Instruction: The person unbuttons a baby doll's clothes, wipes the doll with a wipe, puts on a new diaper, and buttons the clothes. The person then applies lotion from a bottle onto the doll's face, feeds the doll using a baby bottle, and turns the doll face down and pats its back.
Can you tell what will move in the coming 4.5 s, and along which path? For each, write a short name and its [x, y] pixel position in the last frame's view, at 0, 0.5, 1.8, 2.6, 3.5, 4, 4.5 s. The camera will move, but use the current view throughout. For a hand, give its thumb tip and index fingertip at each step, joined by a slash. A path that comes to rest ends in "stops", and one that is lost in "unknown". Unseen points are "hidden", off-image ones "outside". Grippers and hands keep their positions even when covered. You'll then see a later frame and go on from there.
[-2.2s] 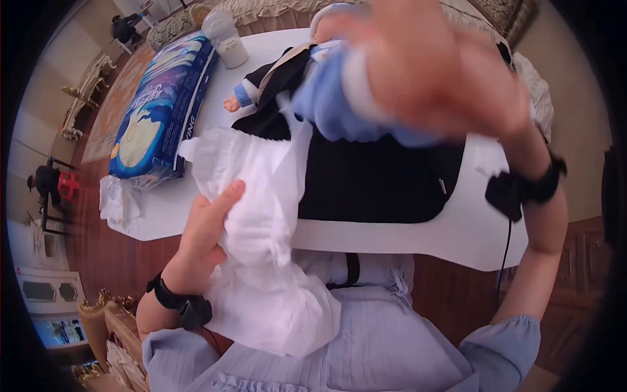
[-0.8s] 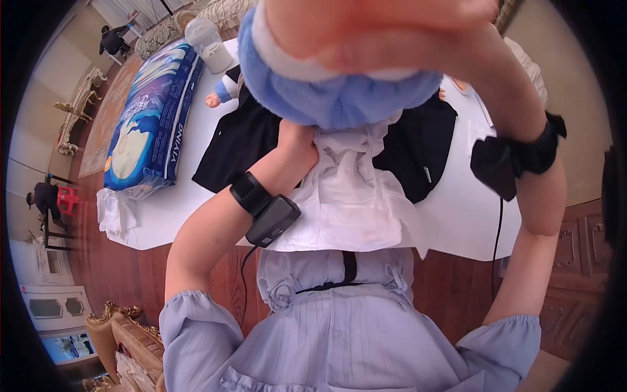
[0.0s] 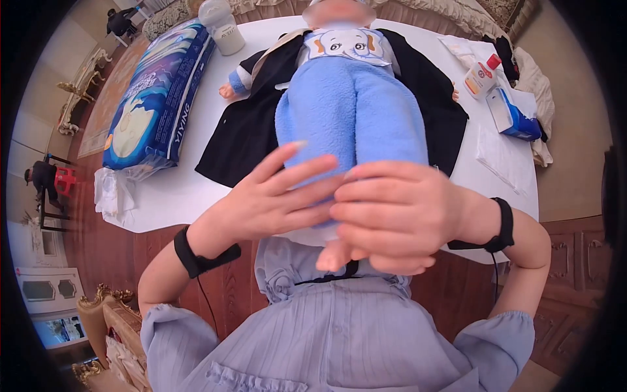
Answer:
white diaper: [306, 236] [306, 236] [356, 131] [355, 81] [342, 92] [341, 79] [339, 84]
baby doll: [345, 88] [352, 86] [342, 70] [350, 98] [340, 96] stops
left hand: [305, 210]/[332, 202] [299, 203]/[311, 198] [299, 212]/[277, 126] [374, 39]/[364, 30] [302, 30]/[302, 39] [287, 45]/[296, 47] [290, 3]/outside
right hand: [362, 248]/[349, 225] [420, 219]/[412, 203] [377, 112]/[362, 94] [394, 226]/[393, 196] [424, 77]/[419, 49] [388, 41]/[387, 52] [378, 59]/[385, 67]

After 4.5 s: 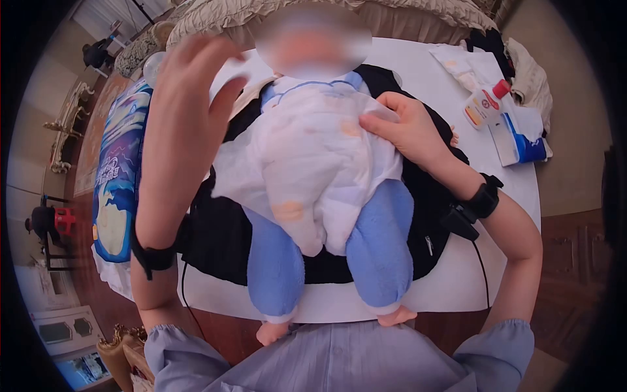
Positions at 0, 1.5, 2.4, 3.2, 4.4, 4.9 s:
white diaper: [313, 171] hidden [330, 176] [320, 196] [305, 177] [316, 174]
right hand: [361, 120]/[371, 124] [406, 138]/[417, 178] [404, 140]/[404, 162] [420, 134]/[418, 151] [332, 136]/[351, 141] [250, 161]/[250, 138]

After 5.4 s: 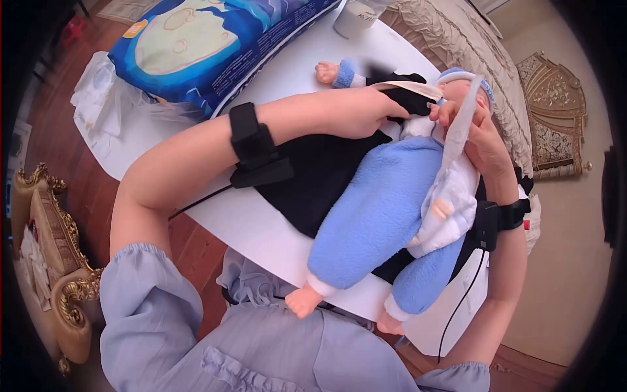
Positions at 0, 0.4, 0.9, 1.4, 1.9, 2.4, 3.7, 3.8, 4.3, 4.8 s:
white diaper: [449, 196] [447, 190] [432, 183] [431, 190] [440, 191] [440, 189] hidden hidden hidden hidden
black buttoned doll jacket: [313, 176] [313, 176] [313, 176] [313, 176] [313, 176] [313, 176] [436, 249] [432, 238] [445, 237] [438, 206]
left hand: [387, 121]/[409, 119] [397, 129]/[382, 122] [389, 124]/[377, 127] [433, 123]/[414, 124] [453, 141]/[440, 137] [423, 103]/[422, 80] [434, 314]/[451, 305] [409, 360]/[424, 341] [492, 150]/[463, 146] [494, 138]/[485, 142]
right hand: [457, 124]/[438, 107] [446, 125]/[433, 106] [403, 127]/[416, 118] [410, 113]/[414, 104] [443, 93]/[438, 91] [488, 223]/[505, 211] [460, 265]/[464, 256] [429, 285]/[437, 265] [520, 211]/[513, 207] [477, 158]/[477, 169]

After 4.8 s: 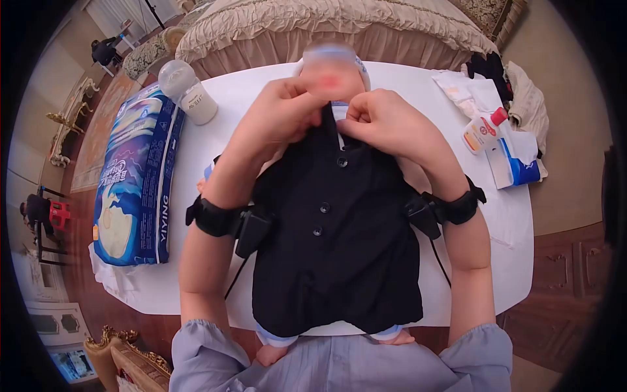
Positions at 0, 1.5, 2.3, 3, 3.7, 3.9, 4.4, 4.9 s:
left hand: [329, 95]/[329, 107] [316, 104]/[320, 104] [321, 109]/[328, 111] [330, 121]/[326, 114] [323, 112]/[325, 116] [322, 113]/[322, 120] [323, 105]/[320, 124] [308, 127]/[313, 127]
right hand: [341, 126]/[360, 131] [334, 110]/[341, 119] [330, 110]/[335, 122] [330, 115]/[332, 126] [334, 119]/[335, 123] [332, 120]/[335, 123] [351, 106]/[353, 121] [336, 121]/[346, 131]

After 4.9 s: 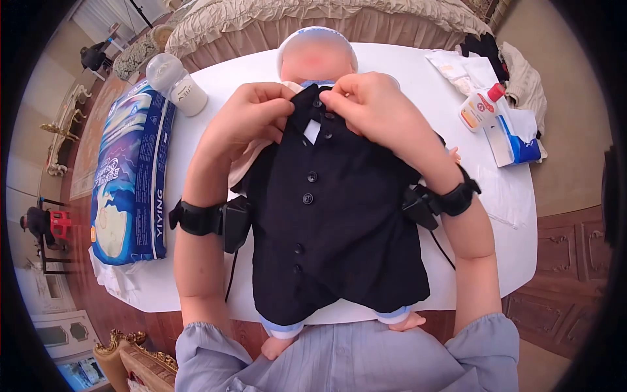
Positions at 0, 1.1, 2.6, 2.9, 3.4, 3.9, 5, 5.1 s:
left hand: [297, 107]/[303, 107] [307, 99]/[311, 99] [311, 99]/[315, 96] [315, 100]/[316, 93] [315, 97]/[312, 99] [309, 120]/[298, 124] [304, 129]/[301, 130] [304, 127]/[302, 128]
right hand: [326, 99]/[338, 109] [325, 104]/[333, 112] [329, 98]/[337, 111] [328, 95]/[332, 110] [326, 93]/[326, 108] [333, 117]/[341, 131] [334, 136]/[340, 142] [330, 131]/[338, 137]

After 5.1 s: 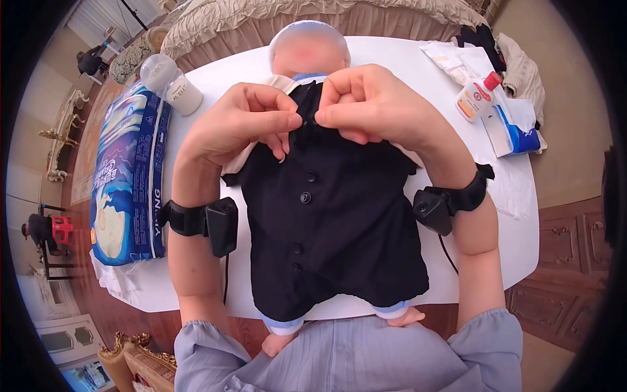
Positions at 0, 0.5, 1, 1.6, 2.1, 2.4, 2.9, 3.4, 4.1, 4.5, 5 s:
black buttoned doll jacket: [327, 191] [326, 192] [329, 196] [330, 202] [330, 204] [328, 210] [329, 211] [351, 228] [349, 214] stops
left hand: [295, 119]/[293, 120] [293, 111]/[295, 114] [297, 120]/[301, 116] [310, 131]/[309, 120] [300, 112]/[305, 123] [299, 161]/[283, 152] [282, 304]/[275, 293] [327, 178]/[303, 169] [302, 160]/[300, 161] stops
right hand: [320, 121]/[330, 127] [308, 115]/[323, 123] [309, 116]/[322, 123] [313, 119]/[317, 127] [324, 121]/[317, 129] [350, 185]/[349, 161] [394, 320]/[396, 299] [366, 165]/[371, 163] [329, 165]/[340, 164] [323, 166]/[336, 171] [324, 164]/[331, 166]

